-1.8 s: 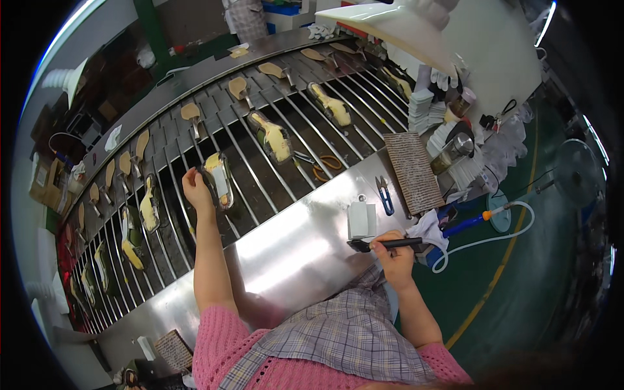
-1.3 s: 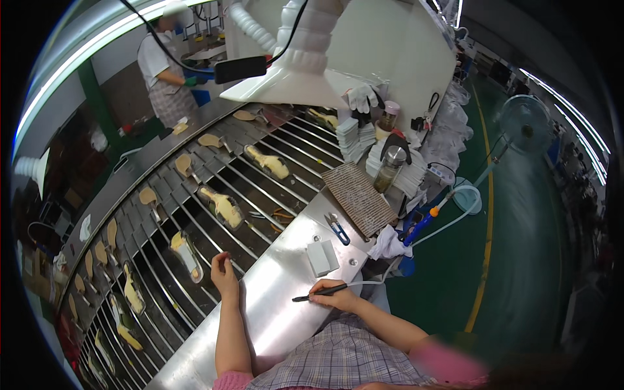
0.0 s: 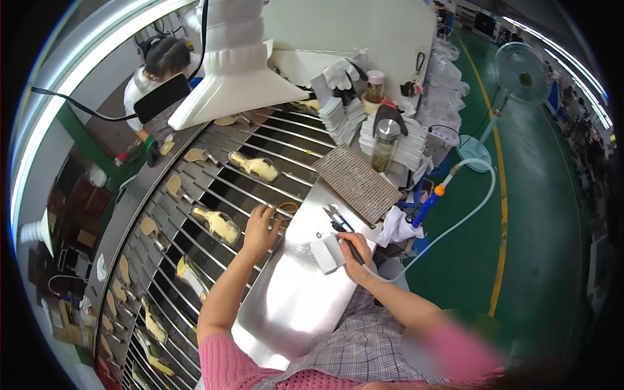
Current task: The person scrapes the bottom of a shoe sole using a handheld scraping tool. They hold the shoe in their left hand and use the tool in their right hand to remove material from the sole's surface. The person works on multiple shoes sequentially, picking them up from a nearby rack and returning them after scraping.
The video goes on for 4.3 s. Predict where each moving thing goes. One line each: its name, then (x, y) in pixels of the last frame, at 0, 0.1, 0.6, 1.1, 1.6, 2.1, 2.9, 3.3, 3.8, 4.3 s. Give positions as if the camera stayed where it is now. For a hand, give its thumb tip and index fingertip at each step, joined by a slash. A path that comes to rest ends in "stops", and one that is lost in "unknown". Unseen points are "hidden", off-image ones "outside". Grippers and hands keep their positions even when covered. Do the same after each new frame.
black brush tool with hose: (351, 247) (351, 245) (357, 245) (356, 238) (361, 264) (342, 282) (349, 265) (351, 269) stops
green and silver shoe: (253, 166) (253, 166) (252, 158) (240, 242) (281, 306) (301, 297) (309, 292) (313, 293) (315, 291) (316, 286)
left hand: (278, 222)/(274, 209) (277, 204)/(270, 180) (260, 170)/(253, 150) (208, 256)/(221, 235) (310, 310)/(266, 290) (335, 311)/(294, 296) (339, 310)/(302, 301) (340, 309)/(303, 304) (341, 305)/(307, 303) (341, 300)/(309, 297)
right hand: (343, 242)/(342, 236) (344, 243)/(343, 236) (348, 240)/(348, 233) (345, 238)/(348, 229) (349, 267)/(349, 268) (323, 283)/(330, 275) (335, 271)/(337, 260) (337, 277)/(338, 267) (338, 281)/(338, 271) (342, 280)/(342, 275)

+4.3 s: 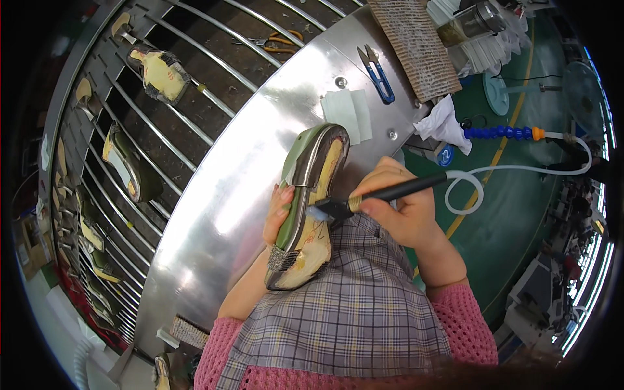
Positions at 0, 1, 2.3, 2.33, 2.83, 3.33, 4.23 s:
black brush tool with hose: (382, 194) (393, 202) (424, 254) (424, 261) (442, 238) (415, 286) (434, 251)
green and silver shoe: (306, 208) (314, 203) (345, 185) (345, 185) (356, 181) (359, 165) (334, 166)
left hand: (329, 212)/(284, 205) (332, 216)/(288, 203) (362, 182)/(327, 140) (361, 181)/(327, 138) (370, 176)/(340, 130) (367, 160)/(336, 115) (372, 156)/(332, 98)
right hand: (354, 208)/(357, 197) (366, 213)/(368, 200) (390, 256)/(408, 232) (390, 261)/(406, 237) (407, 236)/(430, 215) (389, 267)/(406, 250) (399, 246)/(413, 235)

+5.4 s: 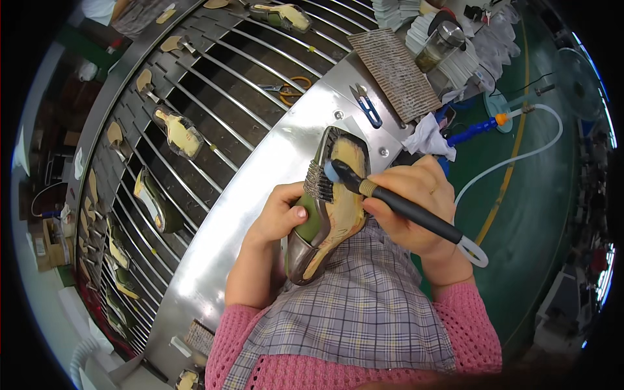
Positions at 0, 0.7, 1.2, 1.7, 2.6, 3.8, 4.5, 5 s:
black brush tool with hose: (397, 203) (414, 207) (425, 201) (412, 225) (401, 236) (411, 215) (385, 194) (430, 158)
green and silver shoe: (328, 204) (331, 202) (336, 195) (334, 177) (333, 172) (340, 170) (356, 197) (359, 195)
left hand: (302, 210)/(325, 195) (311, 213)/(329, 194) (323, 206)/(334, 187) (312, 171)/(331, 168) (292, 141)/(324, 144) (302, 135)/(332, 135) (349, 154)/(374, 164) (350, 147)/(378, 153)
right hand: (362, 204)/(377, 184) (381, 223)/(389, 199) (385, 210)/(398, 187) (382, 223)/(392, 202) (373, 238)/(379, 217) (379, 227)/(388, 205) (385, 223)/(384, 212) (411, 173)/(406, 158)

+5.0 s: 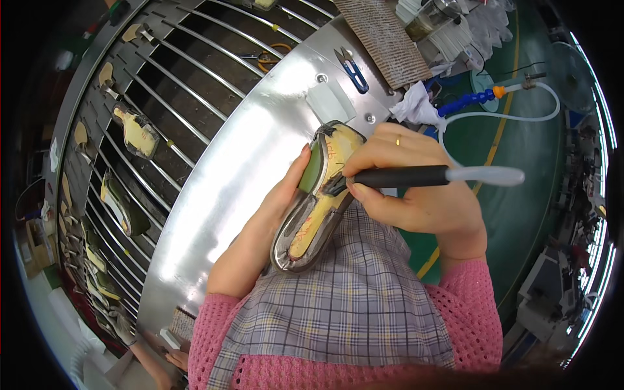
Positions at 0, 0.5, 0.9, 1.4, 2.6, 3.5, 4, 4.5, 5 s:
black brush tool with hose: (388, 177) (407, 107) (417, 149) (418, 90) (383, 117) (392, 83) (409, 100) (395, 86) (386, 91)
green and silver shoe: (315, 197) (321, 180) (310, 169) (292, 172) (301, 125) (298, 133) (210, 49) (191, 44) (199, 41)
white rectangular strip: hidden hidden hidden hidden (321, 137) (309, 140) (206, 40) (205, 43) (204, 46)
left hand: (305, 146)/(338, 150) (289, 139)/(326, 142) (277, 132)/(311, 132) (257, 140)/(289, 134) (260, 103)/(296, 91) (260, 106)/(289, 95) (179, 56)/(198, 44) (211, 12)/(192, 7) outside
right hand: (364, 193)/(357, 179) (388, 108)/(383, 113) (387, 154)/(389, 144) (405, 86)/(397, 88) (367, 117)/(356, 123) (361, 85)/(370, 81) (392, 97)/(391, 99) (382, 79)/(382, 78) (373, 85)/(374, 82)

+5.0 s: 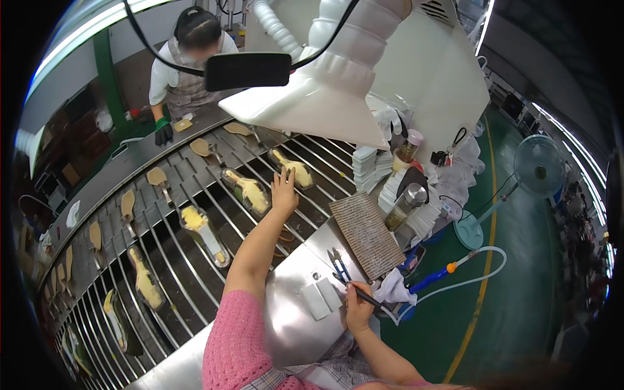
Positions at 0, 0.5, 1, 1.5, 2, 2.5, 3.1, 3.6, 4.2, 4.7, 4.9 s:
black brush tool with hose: (359, 292) (362, 295) (359, 287) (347, 333) (332, 343) (344, 310) (346, 313) (348, 313) (350, 320) (346, 358) (355, 349)
green and silver shoe: (292, 168) (289, 160) (243, 261) (282, 343) (288, 340) (293, 339) (294, 341) (298, 342) (300, 339) (306, 333) (308, 331)
left hand: (293, 196)/(293, 169) (286, 163)/(274, 152) (209, 251)/(226, 237) (288, 342)/(283, 321) (271, 328)/(287, 318) (273, 329)/(291, 319) (293, 338)/(284, 323) (300, 339)/(284, 324) (307, 340)/(287, 322) (322, 336)/(292, 317) (322, 336)/(296, 311)
right hand: (348, 289)/(350, 285) (347, 290)/(350, 285) (350, 284)/(351, 281) (325, 335)/(333, 328) (310, 337)/(320, 328) (327, 311)/(333, 303) (327, 315)/(333, 308) (329, 319)/(332, 319) (332, 326)/(335, 320) (328, 360)/(333, 345) (335, 355)/(341, 338)

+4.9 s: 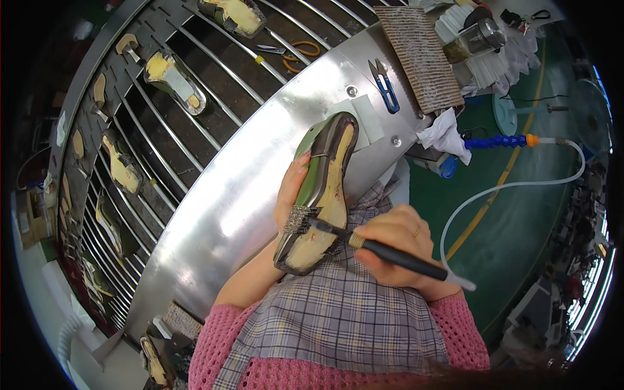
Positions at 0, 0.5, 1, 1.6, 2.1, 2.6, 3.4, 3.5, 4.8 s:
black brush tool with hose: (380, 251) (401, 228) (401, 235) (415, 229) (393, 272) (413, 235) (442, 227) (451, 212) (472, 200)
green and silver shoe: (316, 194) (326, 188) (332, 183) (342, 179) (350, 174) (343, 168) (315, 155) (313, 153) (362, 170)
left hand: (335, 200)/(300, 163) (336, 192)/(312, 151) (348, 186)/(315, 139) (356, 173)/(329, 133) (358, 168)/(331, 125) (360, 157)/(326, 118) (358, 173)/(351, 139) (357, 173)/(347, 138) (339, 175)/(357, 163)
right hand: (350, 252)/(362, 229) (370, 223)/(387, 205) (367, 235)/(384, 212) (376, 230)/(398, 205) (364, 253)/(379, 236) (377, 246)/(391, 229) (410, 224)/(422, 208) (419, 211)/(429, 195) (435, 203)/(449, 179)

